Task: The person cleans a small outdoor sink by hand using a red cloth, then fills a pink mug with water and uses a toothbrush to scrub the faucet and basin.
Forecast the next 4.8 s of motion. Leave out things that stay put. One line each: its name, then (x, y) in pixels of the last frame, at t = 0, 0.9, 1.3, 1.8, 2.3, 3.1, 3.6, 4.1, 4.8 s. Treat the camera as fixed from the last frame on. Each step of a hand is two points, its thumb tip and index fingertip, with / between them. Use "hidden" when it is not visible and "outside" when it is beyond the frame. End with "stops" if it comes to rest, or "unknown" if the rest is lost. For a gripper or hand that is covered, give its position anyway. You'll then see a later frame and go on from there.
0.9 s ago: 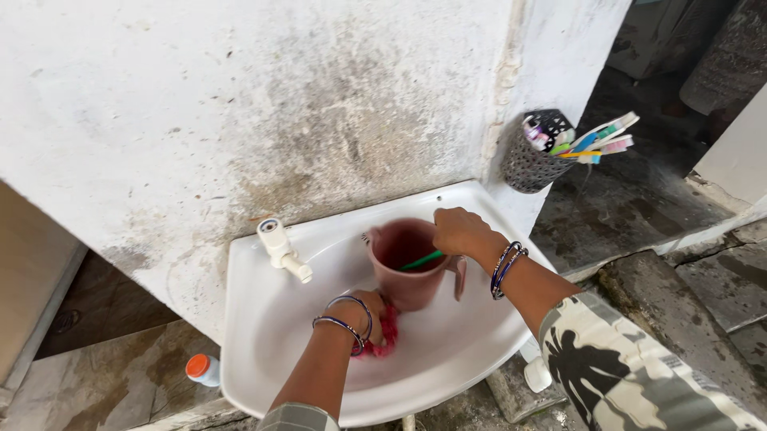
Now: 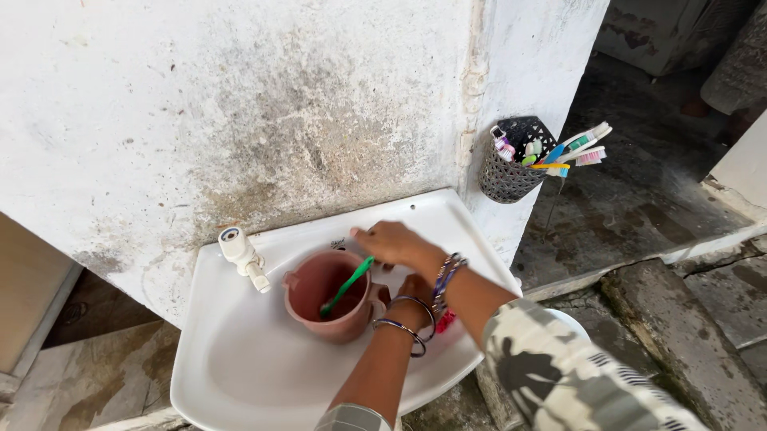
red cloth: (442, 317) (441, 279) (439, 269) (456, 293) (425, 273) (427, 267) (456, 298) (450, 317) (431, 333)
left hand: (449, 304)/(434, 286) (438, 267)/(416, 257) (436, 260)/(412, 250) (453, 298)/(444, 273) (434, 293)/(428, 280) (433, 258)/(412, 247) (453, 271)/(441, 278) (460, 282)/(447, 289) (431, 330)/(422, 338)
right hand: (354, 232)/(377, 253) (467, 238)/(441, 235) (471, 234)/(442, 230) (469, 239)/(442, 232) (470, 241)/(443, 234) (471, 237)/(444, 232) (466, 236)/(441, 231) stops

